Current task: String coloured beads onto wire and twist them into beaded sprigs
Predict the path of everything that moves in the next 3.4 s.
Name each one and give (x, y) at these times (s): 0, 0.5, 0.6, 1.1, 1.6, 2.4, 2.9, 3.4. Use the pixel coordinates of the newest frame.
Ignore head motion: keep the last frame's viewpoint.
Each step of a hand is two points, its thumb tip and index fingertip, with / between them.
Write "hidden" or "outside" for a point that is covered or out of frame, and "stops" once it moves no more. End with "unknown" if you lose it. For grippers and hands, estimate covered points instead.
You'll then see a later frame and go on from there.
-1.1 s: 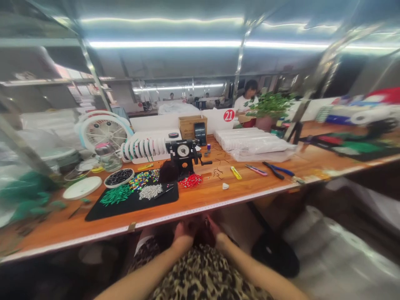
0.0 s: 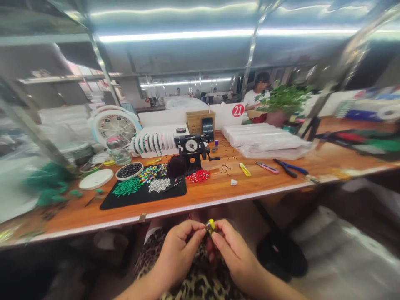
small yellow lighter: (211, 227) (205, 222) (204, 221) (204, 222) (204, 223) (213, 223) (228, 226) (257, 227)
left hand: (207, 229)/(208, 235) (203, 222)/(197, 227) (201, 222)/(195, 228) (202, 224)/(195, 229) (202, 224)/(196, 229) (202, 222)/(197, 229) (225, 230)/(217, 236) (256, 234)/(253, 237)
right hand: (214, 234)/(208, 235) (207, 231)/(202, 229) (205, 232)/(201, 230) (205, 234)/(203, 237) (205, 233)/(202, 235) (204, 230)/(206, 236) (225, 234)/(230, 240) (255, 235)/(261, 242)

